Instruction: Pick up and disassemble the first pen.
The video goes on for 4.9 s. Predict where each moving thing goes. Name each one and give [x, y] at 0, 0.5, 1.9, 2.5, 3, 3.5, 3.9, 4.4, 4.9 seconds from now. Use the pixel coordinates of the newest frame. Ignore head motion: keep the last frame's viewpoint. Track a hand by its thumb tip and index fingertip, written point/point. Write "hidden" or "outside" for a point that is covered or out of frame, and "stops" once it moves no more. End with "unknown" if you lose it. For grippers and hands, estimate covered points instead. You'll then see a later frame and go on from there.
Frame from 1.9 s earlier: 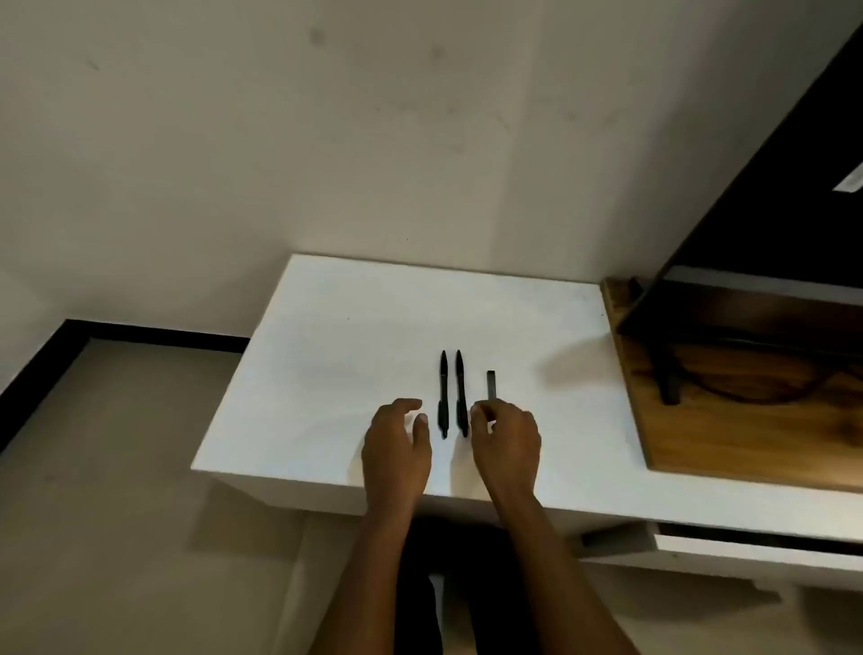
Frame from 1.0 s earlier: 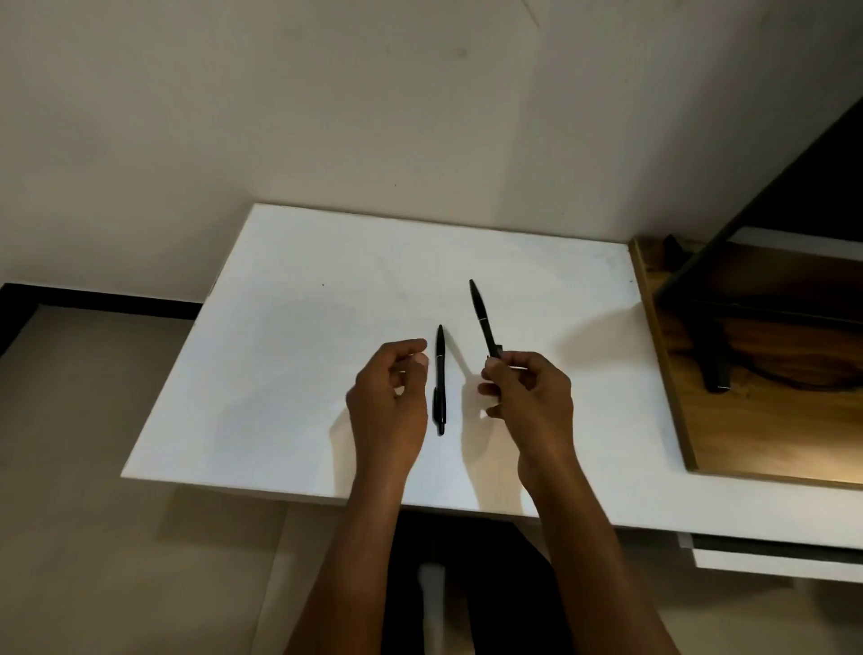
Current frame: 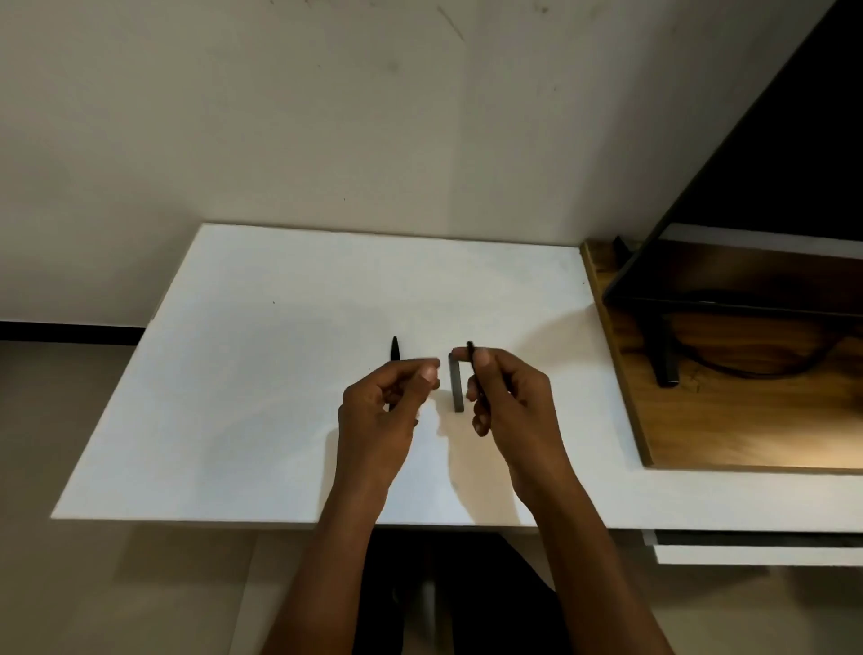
black mechanical pencil: [476, 371] [467, 398] [467, 411] [465, 407] [472, 410] [485, 404] [484, 403] [455, 417] [437, 413]
small black pencil end cap: [471, 346] [430, 387] [427, 409] stops
left hand: [430, 367]/[436, 362] [420, 366]/[429, 375] [434, 371]/[436, 367] [424, 370]/[429, 376] [410, 365]/[417, 373] [407, 391]/[409, 391] [398, 370]/[396, 368] [438, 363]/[444, 367] [413, 347]/[427, 368]
right hand: [483, 353]/[455, 353] [442, 391]/[437, 393] [458, 387]/[446, 382] [455, 384]/[441, 382] [463, 390]/[450, 390] [478, 383]/[469, 377] [480, 382]/[470, 377] [451, 382]/[458, 360] [471, 377]/[471, 388]

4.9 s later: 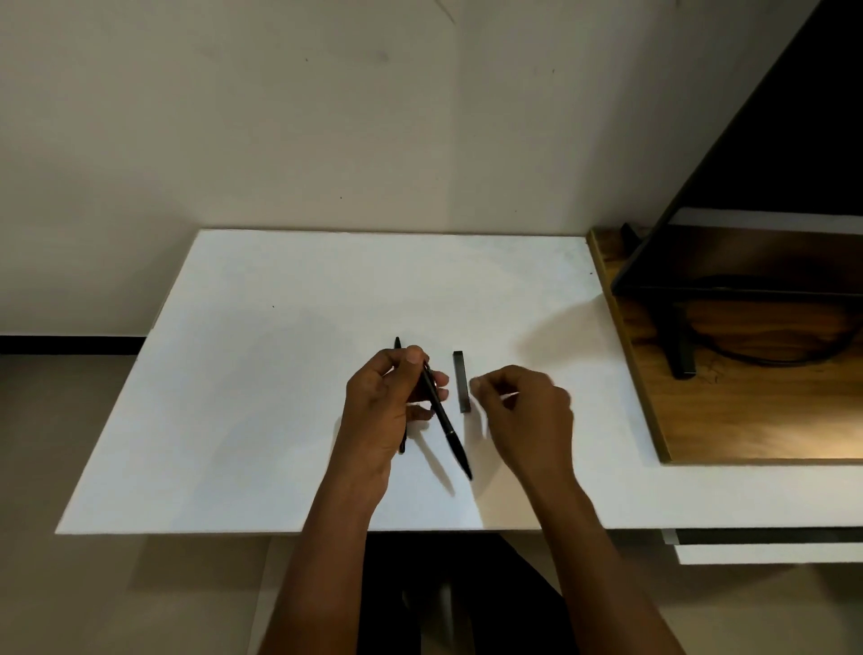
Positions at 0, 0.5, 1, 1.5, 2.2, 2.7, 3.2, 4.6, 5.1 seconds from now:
black mechanical pencil: [442, 415] [404, 423] [393, 386] [426, 397] [422, 396] [413, 394] [398, 385] [398, 386] [389, 383]
translucent gray lead case: [461, 382] [475, 384] [434, 373] [463, 400] [461, 390] [461, 392] [448, 387] [446, 382] [445, 373]
square black lead case cap: [458, 355] [464, 362] [425, 341] [483, 374] hidden hidden hidden hidden hidden
left hand: [415, 347]/[431, 368] [419, 354]/[440, 364] [431, 358]/[438, 368] [468, 394]/[468, 405] [461, 382]/[463, 384] [457, 380]/[455, 380] [445, 386]/[438, 366] [434, 376]/[434, 359] [429, 370]/[431, 353]
right hand: [477, 375]/[478, 387] [487, 397]/[486, 402] [442, 380]/[444, 381] [488, 367]/[477, 379] [501, 382]/[501, 387] [480, 381]/[470, 384] [479, 395]/[470, 396] [476, 397]/[469, 387] [475, 390]/[468, 383]

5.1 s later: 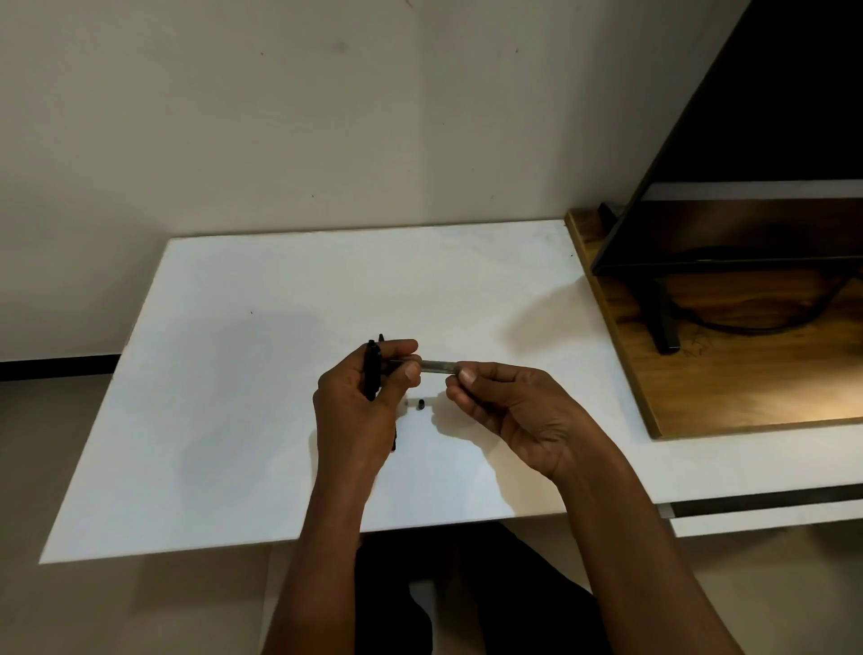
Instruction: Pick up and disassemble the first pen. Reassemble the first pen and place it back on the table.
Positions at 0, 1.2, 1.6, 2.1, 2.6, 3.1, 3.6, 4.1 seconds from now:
black mechanical pencil: [371, 381] [371, 421] [367, 422] [381, 428] [371, 428] [376, 428] [406, 410] [416, 387]
translucent gray lead case: [426, 366] [420, 360] [415, 361] [432, 360] [483, 400] [455, 412] stops
thin pencil lead: hidden [461, 346] [477, 332] [455, 382] [458, 369] [461, 357] [464, 344] [462, 347]
left hand: [412, 365]/[412, 346] [402, 368]/[402, 360] [396, 370]/[395, 365] [418, 378]/[413, 379] [410, 373]/[411, 374] [408, 368]/[414, 375] [417, 365]/[438, 359] [439, 381]/[445, 359]
right hand: [461, 381]/[453, 375] [482, 340]/[473, 336] [520, 331]/[510, 326] [471, 359]/[461, 353] [504, 376]/[496, 378] [473, 399]/[467, 400] [497, 332]/[497, 323] [488, 331]/[489, 323]

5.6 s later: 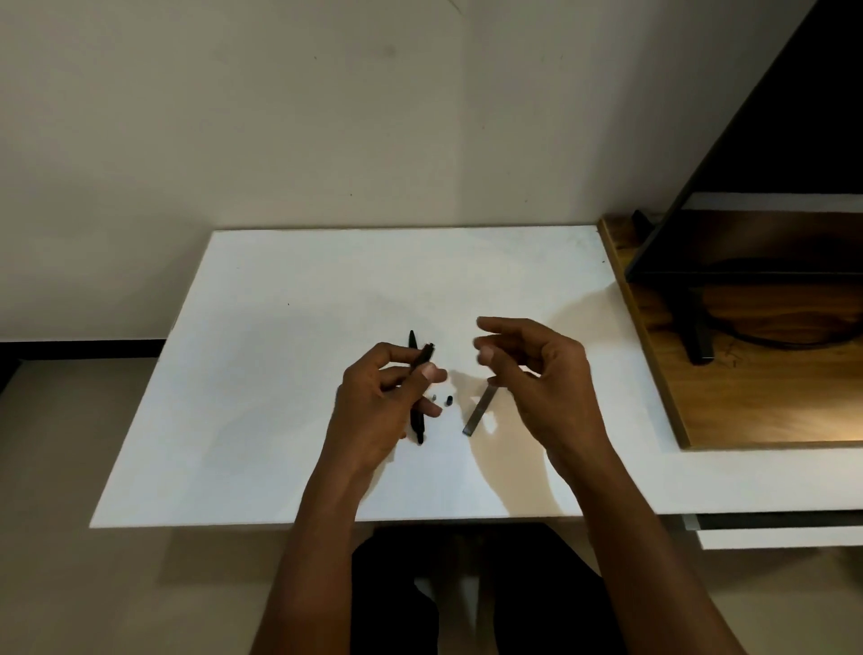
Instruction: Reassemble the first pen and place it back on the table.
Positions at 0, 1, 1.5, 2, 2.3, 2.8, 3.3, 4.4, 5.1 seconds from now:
black mechanical pencil: [413, 375] [385, 395] [404, 370] [424, 375] [426, 380] [428, 383] [403, 376] [429, 384] [438, 385]
small black pencil end cap: [449, 400] [449, 400] [449, 400] [449, 400] [449, 400] [449, 400] [449, 400] [465, 351] [463, 364]
tiny pencil eraser plug: [434, 398] [440, 362] [444, 342] [447, 351] [452, 359] [453, 365] hidden [453, 359] hidden
left hand: [433, 362]/[428, 359] [392, 345]/[391, 318] [417, 356]/[416, 345] [435, 369]/[438, 354] [436, 373]/[444, 359] [444, 377]/[445, 366] [409, 354]/[412, 326] [447, 379]/[445, 365] [452, 379]/[453, 367]
right hand: [488, 350]/[483, 325] [441, 393]/[429, 388] [456, 344]/[449, 338] [458, 352]/[448, 343] [463, 359]/[452, 353] [465, 367]/[453, 358] [452, 388]/[454, 377] [478, 352]/[474, 343] [474, 362]/[469, 352]

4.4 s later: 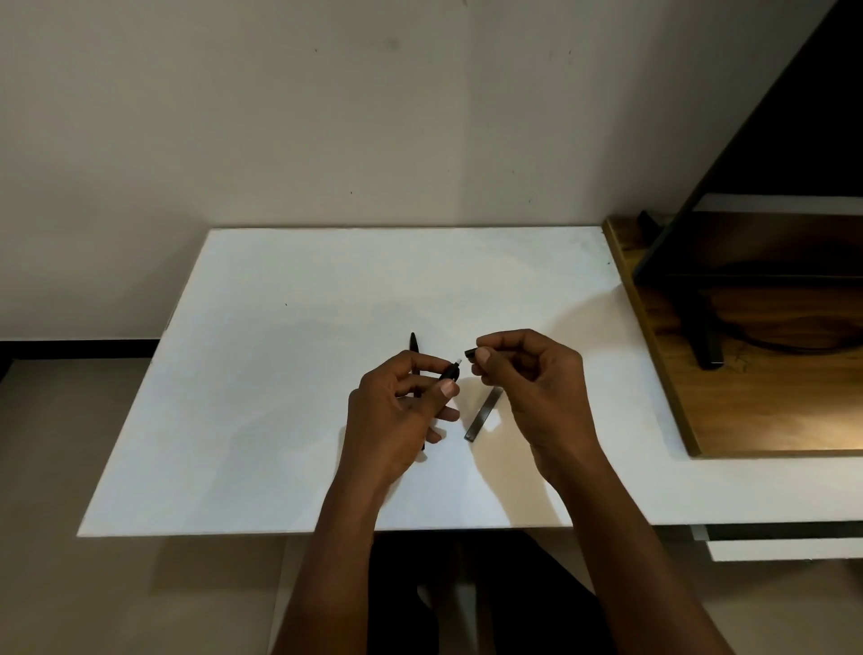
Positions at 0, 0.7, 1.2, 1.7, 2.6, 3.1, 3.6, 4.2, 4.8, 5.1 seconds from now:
black mechanical pencil: [434, 388] [443, 388] [445, 381] [535, 374] [570, 390] [567, 389] [569, 387] [537, 377] [477, 365] [453, 364]
black mechanical pencil: [417, 386] [417, 386] [417, 386] [417, 386] [417, 386] [417, 386] [417, 386] [417, 386] [410, 392] [393, 381]
small black pencil end cap: [471, 354] [468, 367] [467, 357] [584, 324] [639, 370] [635, 370] [639, 365] [574, 330] [460, 323] [439, 317]
small black pencil end cap: [421, 447] [421, 447] [421, 447] [421, 447] [421, 447] [421, 447] [421, 447] [421, 447] [410, 439] [404, 436]
left hand: [452, 382]/[451, 368] [458, 382]/[459, 369] [460, 380]/[450, 372] [441, 378]/[466, 395] [490, 417]/[502, 405] [494, 412]/[502, 401] [493, 413]/[505, 402] [418, 378]/[425, 378] [416, 392]/[399, 396] [397, 381]/[403, 397]
right hand: [484, 355]/[480, 346] [480, 365]/[474, 355] [471, 367]/[471, 344] [580, 322]/[557, 315] [617, 352]/[615, 367] [610, 350]/[612, 360] [616, 345]/[612, 357] [530, 350]/[534, 322] [477, 373]/[476, 351] [452, 368]/[464, 388]

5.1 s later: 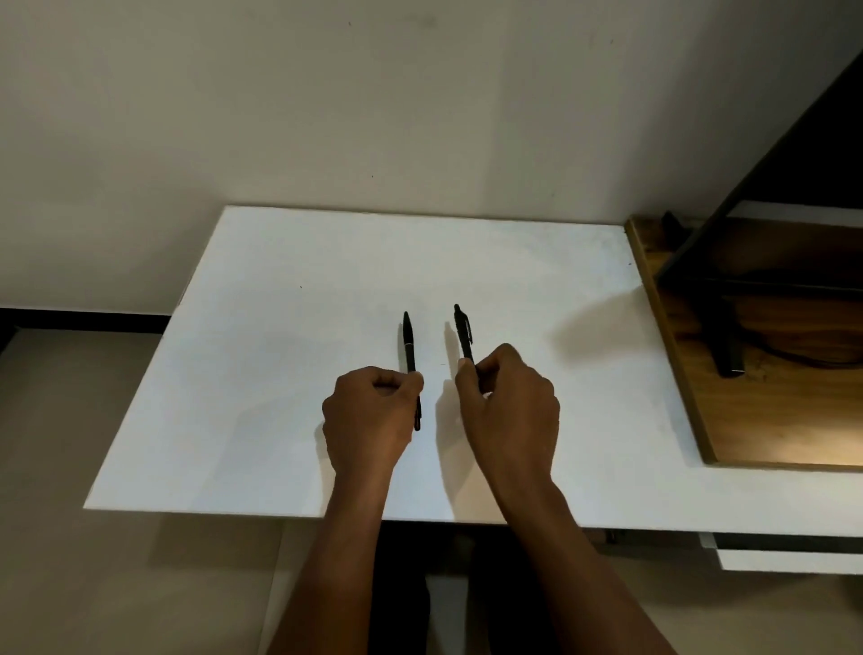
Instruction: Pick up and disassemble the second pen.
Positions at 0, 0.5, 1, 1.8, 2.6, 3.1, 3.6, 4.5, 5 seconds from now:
black mechanical pencil: [469, 357] [450, 379] stops
black mechanical pencil: [411, 370] [405, 355] [483, 369] [450, 357] [459, 389] [455, 390] [455, 392] [459, 394] [462, 392]
small black pencil end cap: [457, 308] [443, 327] stops
small black pencil end cap: [417, 427] [413, 418] [431, 385] [463, 329] [509, 362] [544, 376] hidden hidden hidden
left hand: [411, 371]/[416, 387] [407, 361]/[411, 365] [457, 373]/[473, 374] [454, 350]/[470, 346] [472, 382]/[478, 370] [467, 380]/[470, 368] [467, 383]/[472, 372] [476, 387]/[478, 373] [474, 389]/[482, 375]
right hand: [468, 361]/[479, 382] [446, 380]/[460, 402] [516, 331]/[504, 340] [487, 350]/[484, 365] [516, 351]/[508, 362] [552, 368]/[551, 375] [554, 368]/[545, 365] [490, 370]/[487, 371] [564, 344]/[556, 347]

